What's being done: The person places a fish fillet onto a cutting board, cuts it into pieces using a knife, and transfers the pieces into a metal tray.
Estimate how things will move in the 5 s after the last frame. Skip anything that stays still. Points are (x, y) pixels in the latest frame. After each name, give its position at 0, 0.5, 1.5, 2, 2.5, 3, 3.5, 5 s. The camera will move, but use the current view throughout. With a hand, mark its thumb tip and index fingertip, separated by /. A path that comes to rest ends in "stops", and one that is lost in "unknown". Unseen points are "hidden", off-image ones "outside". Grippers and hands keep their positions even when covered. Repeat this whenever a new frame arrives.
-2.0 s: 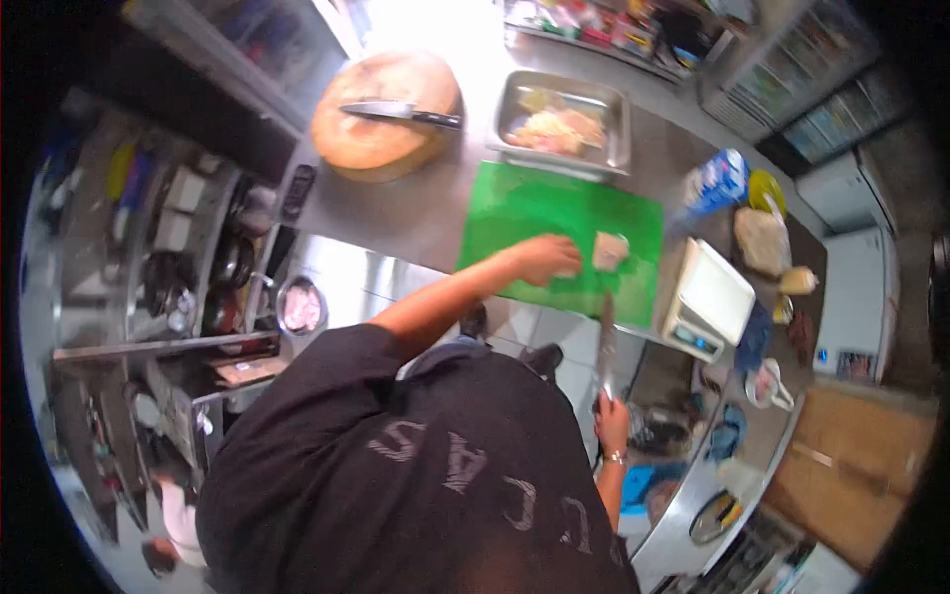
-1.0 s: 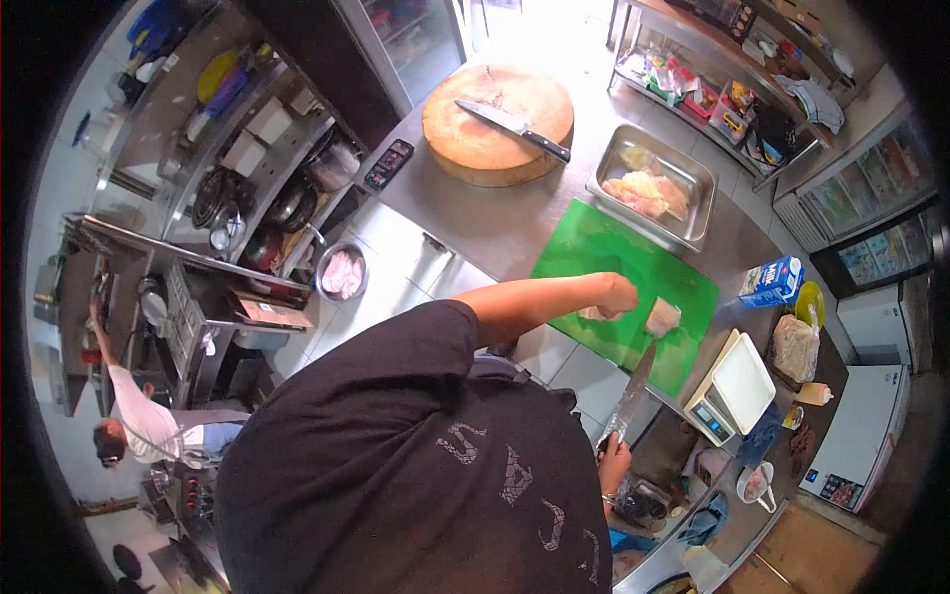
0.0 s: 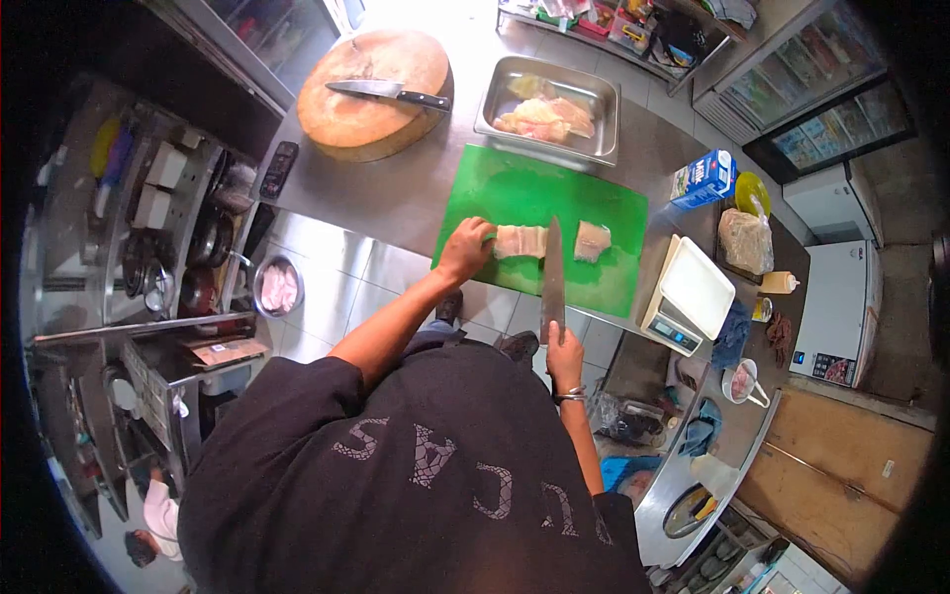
large chef's knife: (554, 285) (527, 266) (521, 265) (522, 287) (539, 333) (560, 318) (555, 305) (565, 325)
left hand: (492, 242)/(494, 229) (495, 254)/(507, 247) (496, 252)/(506, 246) (495, 254)/(503, 246) (495, 255)/(508, 240) (494, 254)/(511, 246) (492, 253)/(502, 244) (505, 241)/(498, 229)
right hand: (551, 323)/(553, 342) (530, 298)/(539, 315) (522, 297)/(533, 317) (527, 317)/(532, 333) (552, 365)/(564, 377) (563, 356)/(563, 375) (554, 346)/(556, 367) (560, 365)/(561, 385)

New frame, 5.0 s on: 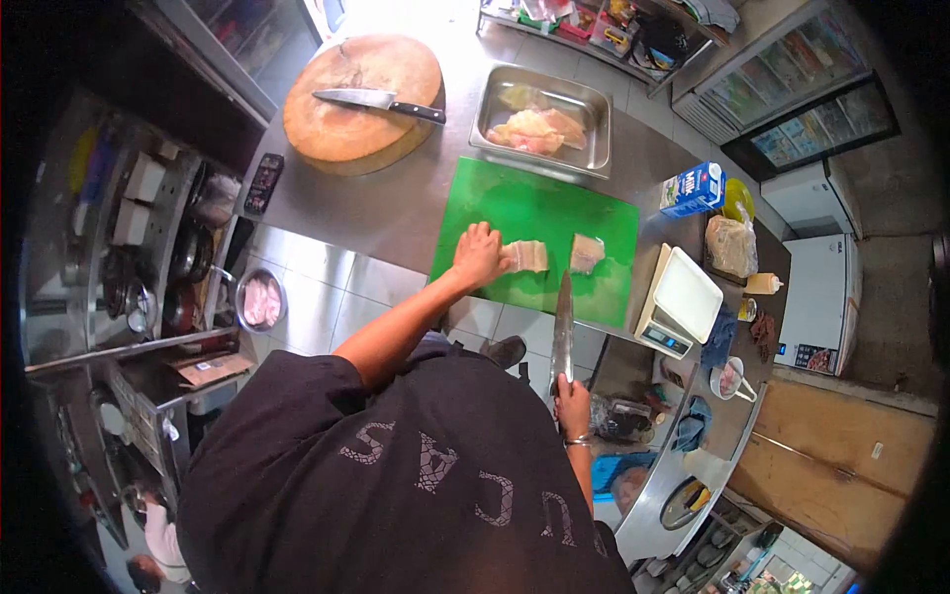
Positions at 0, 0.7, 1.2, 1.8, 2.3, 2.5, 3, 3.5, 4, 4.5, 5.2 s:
large chef's knife: (563, 337) (586, 355) (596, 366) (593, 352) (562, 309) (568, 301) (560, 297) (550, 286) (544, 290) (543, 283) (541, 306)
longer pale fish fillet piece: (522, 257) (567, 155) hidden hidden hidden hidden hidden hidden hidden hidden hidden
squarish pale fish fillet piece: (586, 252) (586, 252) (588, 256) (572, 263) (544, 273) (552, 274) (537, 262) (536, 263) (540, 265) stops
left hand: (503, 257)/(496, 245) (578, 156)/(569, 148) (588, 262)/(592, 238) (574, 266)/(583, 241) (542, 274)/(536, 255) (551, 278)/(551, 258) (517, 256)/(522, 246) (521, 280)/(534, 271) stops
right hand: (560, 376)/(561, 394) (572, 394)/(561, 410) (581, 401)/(571, 417) (582, 388)/(573, 406) (561, 346)/(562, 367) (565, 338)/(563, 361) (559, 332)/(559, 354) (551, 319)/(549, 341) (546, 324)/(548, 342) (542, 314)/(543, 335) (543, 341)/(551, 358)

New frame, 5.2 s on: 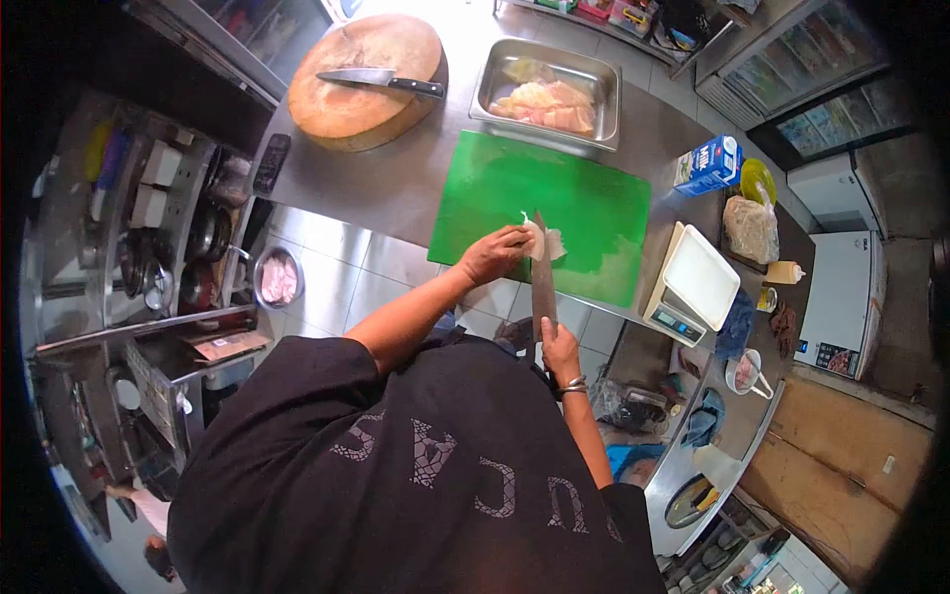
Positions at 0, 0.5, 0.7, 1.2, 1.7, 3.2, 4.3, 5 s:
large chef's knife: (543, 282) (542, 297) (542, 301) (570, 331) (570, 301) (554, 298) (583, 332) (577, 331)
squarish pale fish fillet piece: (543, 242) (543, 242) (543, 242) (546, 245) (538, 244) (529, 241) (537, 238) (572, 133)
left hand: (518, 257)/(533, 244) (520, 253)/(532, 241) (521, 252)/(533, 241) (522, 248)/(552, 240) (511, 244)/(529, 243) (508, 253)/(505, 250) (533, 231)/(524, 231) (578, 124)/(578, 114)
right hand: (544, 319)/(553, 338) (549, 331)/(554, 348) (548, 335)/(555, 352) (571, 372)/(577, 390) (570, 341)/(570, 364) (574, 336)/(585, 358) (574, 372)/(564, 394) (563, 371)/(557, 394)

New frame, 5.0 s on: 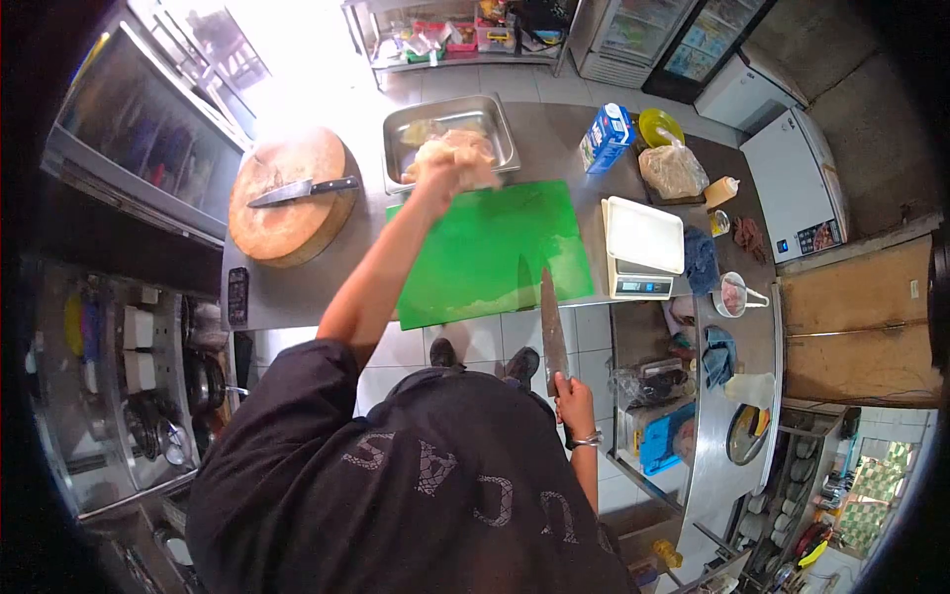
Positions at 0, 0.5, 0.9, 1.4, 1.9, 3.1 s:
large chef's knife: (554, 334) (577, 311) (575, 239) (466, 269) (461, 223) (475, 283)
left hand: (473, 161)/(471, 152) (447, 278)/(437, 258) (426, 310)/(413, 288) (426, 332)/(406, 309) (419, 329)/(402, 314) (439, 323)/(392, 319)
right hand: (558, 373)/(563, 396) (577, 360)/(582, 364) (578, 282)/(582, 275) (509, 304)/(507, 295) (500, 242)/(496, 238) (520, 280)/(507, 279)

